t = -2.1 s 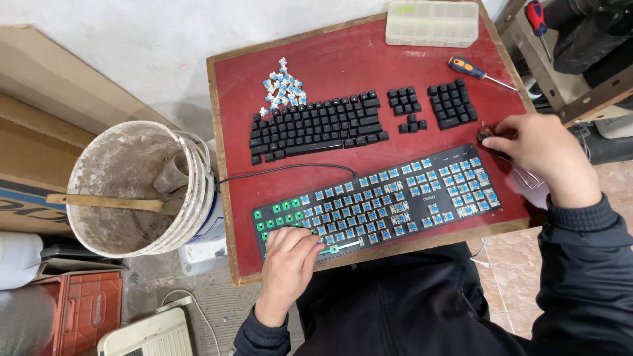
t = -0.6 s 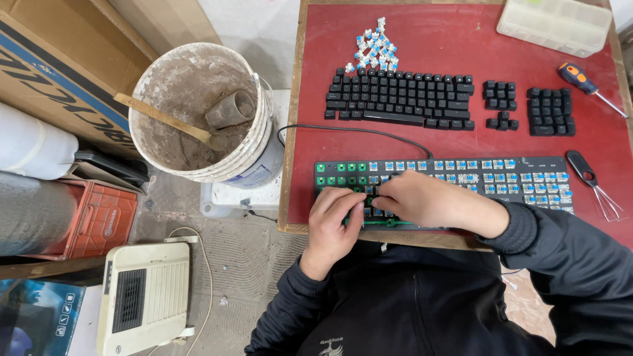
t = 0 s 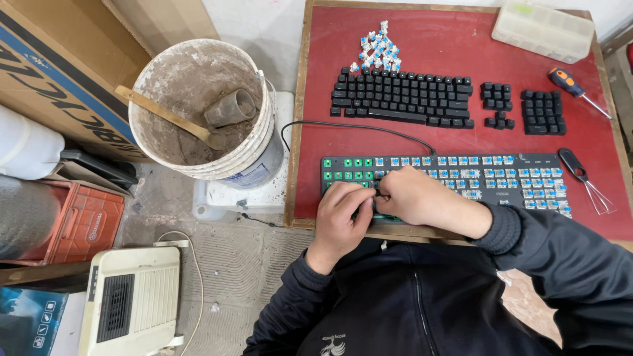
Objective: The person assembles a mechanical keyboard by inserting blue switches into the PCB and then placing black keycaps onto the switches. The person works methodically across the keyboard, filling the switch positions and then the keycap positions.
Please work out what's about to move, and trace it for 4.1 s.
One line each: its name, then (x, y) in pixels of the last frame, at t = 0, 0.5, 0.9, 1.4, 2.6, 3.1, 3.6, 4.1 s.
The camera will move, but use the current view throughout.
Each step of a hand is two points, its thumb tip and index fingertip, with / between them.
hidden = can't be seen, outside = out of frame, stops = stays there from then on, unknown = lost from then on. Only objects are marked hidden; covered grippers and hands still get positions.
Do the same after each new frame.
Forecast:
small metal switch puller: (380, 195) (377, 194) (376, 193) hidden (473, 194) (627, 153) (584, 179) hidden
left hand: (369, 195)/(375, 192) (371, 196)/(377, 194) (362, 195)/(369, 192) (363, 195)/(370, 192) (384, 214)/(384, 203) (387, 209)/(385, 209) (372, 159)/(366, 156) (356, 37)/(353, 34)
right hand: (380, 199)/(398, 209) (384, 197)/(396, 212) (384, 197)/(398, 209) (380, 202)/(392, 213) (471, 184)/(482, 212) (615, 156)/(625, 147) (570, 186)/(585, 175) (441, 63)/(443, 64)

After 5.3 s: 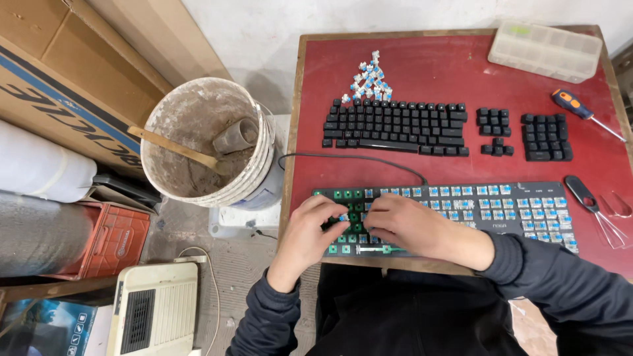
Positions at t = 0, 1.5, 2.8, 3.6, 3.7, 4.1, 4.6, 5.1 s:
blue keyboard switch: hidden hidden hidden hidden hidden (345, 61) (343, 196) (344, 196)
blue keyboard switch: hidden hidden hidden hidden hidden (377, 55) (363, 197) (367, 193)
left hand: (345, 224)/(348, 211) (355, 236)/(356, 223) (350, 231)/(354, 234) (348, 52)/(360, 45) (356, 53)/(368, 49) (347, 66)/(348, 53) (344, 203)/(351, 191) (342, 201)/(347, 192)
right hand: (374, 228)/(368, 227) (367, 228)/(370, 229) (368, 232)/(366, 229) (381, 41)/(369, 42) (378, 47)/(367, 48) (377, 61)/(378, 51) (361, 203)/(354, 198) (358, 204)/(357, 196)

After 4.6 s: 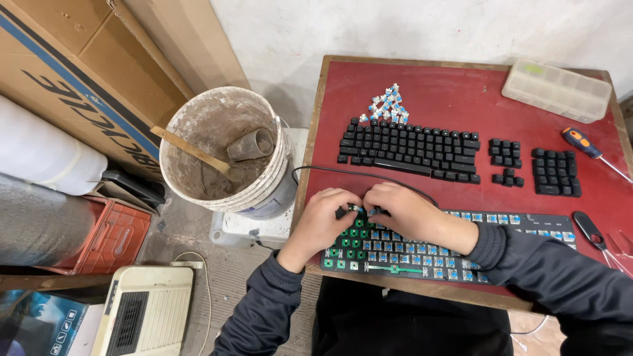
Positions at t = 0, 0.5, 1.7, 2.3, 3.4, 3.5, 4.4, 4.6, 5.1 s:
left hand: (354, 214)/(362, 204) (352, 213)/(358, 204) (357, 214)/(358, 209) (348, 212)/(359, 207) (373, 94)/(375, 99) (371, 87)/(373, 91) (360, 233)/(358, 225) (355, 232)/(360, 225) (355, 229)/(358, 228)
right hand: (370, 217)/(363, 211) (367, 217)/(367, 209) (371, 212)/(370, 211) (373, 210)/(364, 207) (401, 92)/(400, 94) (404, 87)/(404, 89) (371, 229)/(376, 225) (368, 226)/(372, 225) (369, 227)/(371, 229)

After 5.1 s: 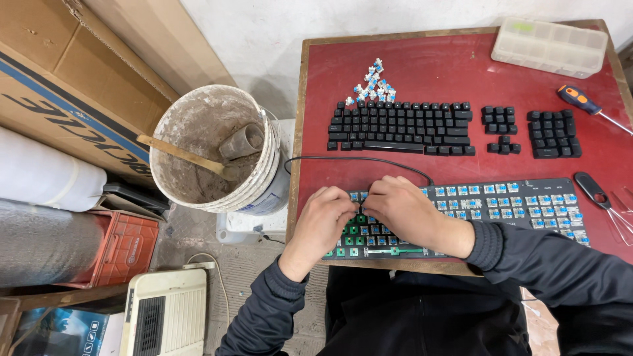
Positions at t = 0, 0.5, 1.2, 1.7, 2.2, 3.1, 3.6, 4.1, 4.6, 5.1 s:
left hand: (352, 212)/(354, 211) (358, 218)/(353, 224) (368, 66)/(369, 64) (353, 75)/(357, 63) (349, 227)/(349, 221) (348, 227)/(351, 217) (353, 227)/(358, 223) (349, 237)/(356, 226) (345, 159)/(353, 153) (362, 87)/(367, 81)
right hand: (366, 209)/(368, 210) (370, 212)/(373, 216) (379, 57)/(373, 55) (386, 68)/(378, 63) (371, 229)/(362, 229) (365, 227)/(369, 232) (366, 225)/(367, 225) (380, 228)/(374, 227) (396, 129)/(401, 128) (381, 91)/(383, 89)

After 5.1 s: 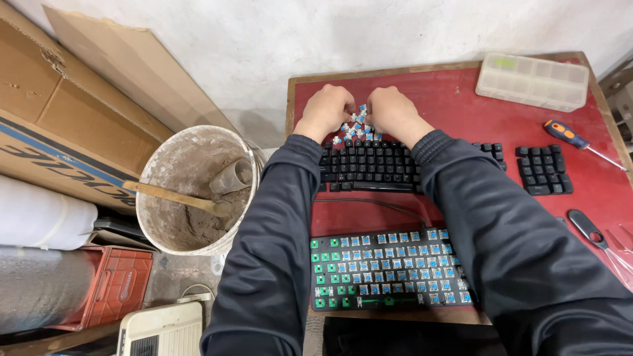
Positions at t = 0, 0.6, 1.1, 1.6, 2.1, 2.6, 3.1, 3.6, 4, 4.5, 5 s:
blue keyboard switch: hidden (345, 125) (331, 281) hidden hidden hidden hidden hidden hidden hidden hidden
blue keyboard switch: hidden hidden hidden hidden hidden hidden hidden hidden (356, 119) (326, 300) hidden
blue keyboard switch: hidden hidden hidden hidden hidden hidden hidden hidden (380, 111) (367, 293) hidden
left hand: (347, 119)/(352, 113) (342, 128)/(346, 125) (331, 283)/(333, 279) (337, 286)/(339, 284) (333, 288)/(337, 287) (342, 300)/(337, 285) (339, 208)/(337, 200) (360, 112)/(352, 105) (358, 126)/(355, 116) (330, 304)/(325, 298) (344, 300)/(340, 298)
right hand: (367, 123)/(368, 120) (366, 170)/(370, 164) (348, 280)/(348, 278) (349, 279)/(353, 282) (349, 281)/(352, 283) (349, 287)/(349, 287) (397, 170)/(397, 163) (362, 107)/(354, 103) (380, 118)/(385, 109) (362, 301)/(364, 289) (352, 295)/(354, 293)

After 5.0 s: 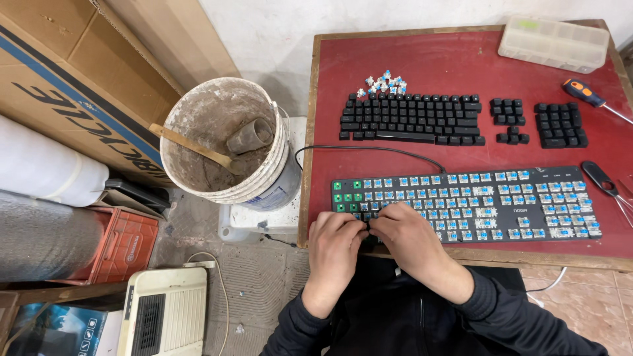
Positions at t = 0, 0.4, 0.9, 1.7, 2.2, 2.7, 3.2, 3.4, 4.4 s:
blue keyboard switch: hidden hidden hidden hidden hidden hidden (357, 69) (355, 132) hidden
left hand: (365, 230)/(362, 228) (357, 237)/(362, 228) (362, 228)/(362, 227) (364, 239)/(365, 228) (356, 84)/(361, 75) (361, 83)/(371, 78) (359, 70)/(365, 65) (348, 136)/(356, 131) (335, 190)/(337, 195)
right hand: (372, 229)/(373, 227) (378, 229)/(372, 222) (377, 231)/(375, 227) (389, 246)/(374, 230) (397, 66)/(394, 65) (381, 75)/(377, 74) (369, 129)/(368, 134) (357, 180)/(358, 180) (356, 191)/(358, 187)

